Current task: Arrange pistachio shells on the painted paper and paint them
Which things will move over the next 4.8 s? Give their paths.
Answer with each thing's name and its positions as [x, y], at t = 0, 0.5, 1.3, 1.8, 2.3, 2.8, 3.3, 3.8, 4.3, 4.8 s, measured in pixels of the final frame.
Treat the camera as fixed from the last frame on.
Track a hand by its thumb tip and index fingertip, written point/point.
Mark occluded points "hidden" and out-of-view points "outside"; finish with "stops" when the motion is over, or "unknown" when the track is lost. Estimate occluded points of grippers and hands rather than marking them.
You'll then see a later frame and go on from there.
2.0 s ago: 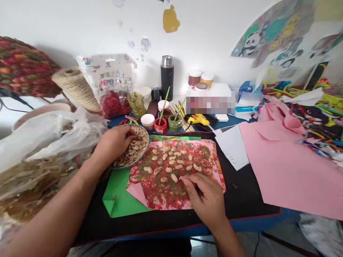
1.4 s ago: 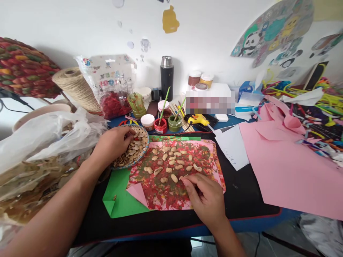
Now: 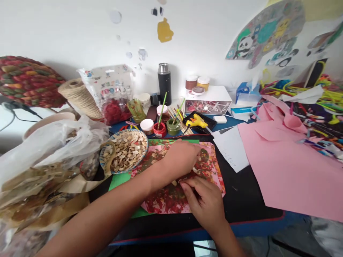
left hand: [195, 155]/[194, 158] [128, 137]/[129, 136] [129, 137]/[129, 138] [125, 139]/[126, 139] [131, 141]/[131, 142] [161, 188]/[161, 194] [159, 180]/[160, 183] [133, 146]/[134, 147] [133, 147]/[134, 148] [154, 170]/[154, 173]

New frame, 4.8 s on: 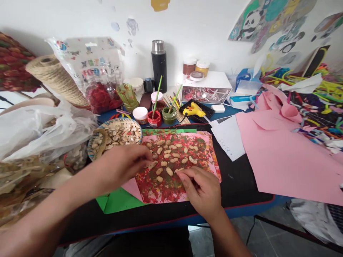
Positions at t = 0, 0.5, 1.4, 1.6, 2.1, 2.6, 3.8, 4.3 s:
long beige shell: [152, 161] [173, 174] [166, 181] stops
left hand: [148, 161]/[149, 164] [166, 179]/[167, 181] [125, 139]/[129, 138] [125, 140]/[127, 141] [121, 140]/[122, 142] [125, 140]/[125, 142] [176, 177]/[178, 176] [183, 174]/[182, 175]
right hand: [180, 173]/[176, 178] [182, 173]/[177, 178] [180, 172]/[176, 178] [180, 173]/[176, 178] [179, 173]/[176, 178] [179, 173]/[175, 178] [193, 170]/[186, 175] [198, 170]/[189, 173]

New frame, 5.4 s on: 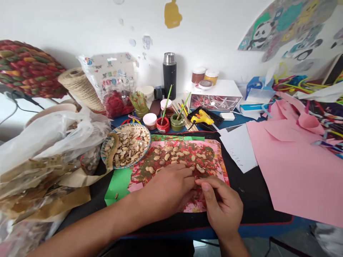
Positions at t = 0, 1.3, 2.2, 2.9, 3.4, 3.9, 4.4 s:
small beige shell: [195, 187] [195, 195] stops
left hand: [197, 191]/[193, 191] [144, 149]/[143, 150] [189, 175]/[186, 178] [196, 180]/[194, 183] [169, 157]/[170, 158] [143, 138]/[148, 138] [145, 140]/[144, 140]

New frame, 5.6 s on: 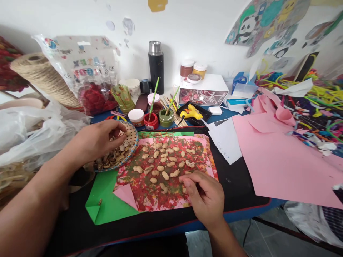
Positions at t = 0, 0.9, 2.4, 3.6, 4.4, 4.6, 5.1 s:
left hand: [126, 135]/[124, 132] [169, 144]/[170, 142] [142, 176]/[138, 180] [116, 150]/[117, 142] [120, 147]/[123, 137] [114, 137]/[118, 127] [105, 139]/[103, 141]
right hand: [185, 176]/[179, 182] [187, 178]/[180, 181] [184, 177]/[178, 182] [181, 178]/[176, 183] stops

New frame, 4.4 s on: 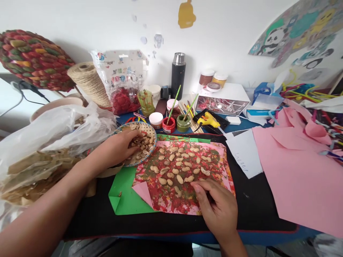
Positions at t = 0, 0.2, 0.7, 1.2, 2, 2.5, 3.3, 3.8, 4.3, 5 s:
rounded beige shell: hidden hidden hidden hidden hidden hidden [145, 152] [162, 164] stops
left hand: [141, 146]/[143, 137] [137, 137]/[140, 128] [130, 138]/[127, 139] [129, 135]/[128, 135] [140, 144]/[140, 145] [139, 148]/[140, 147] [147, 151]/[145, 154] [160, 162]/[159, 165] [158, 163]/[158, 160] [143, 141]/[144, 140]

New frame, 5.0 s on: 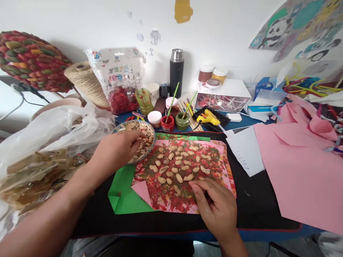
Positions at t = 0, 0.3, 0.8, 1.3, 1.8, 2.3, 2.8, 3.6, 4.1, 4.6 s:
brown paper strip: [128, 127] [128, 127] [128, 127] [128, 127] [128, 127] [128, 127] [128, 127] [124, 132] [96, 147] hidden
white plastic bag of dried scraps: [54, 148] [54, 148] [54, 148] [54, 148] [54, 148] [54, 148] [54, 148] [54, 148] [38, 141] hidden
left hand: [141, 141]/[142, 139] [142, 139]/[145, 135] [139, 138]/[140, 136] [138, 138]/[136, 137] [161, 146]/[158, 144] [167, 143]/[164, 144] [129, 137]/[129, 139] [123, 145]/[129, 139] [84, 154]/[86, 161] unknown

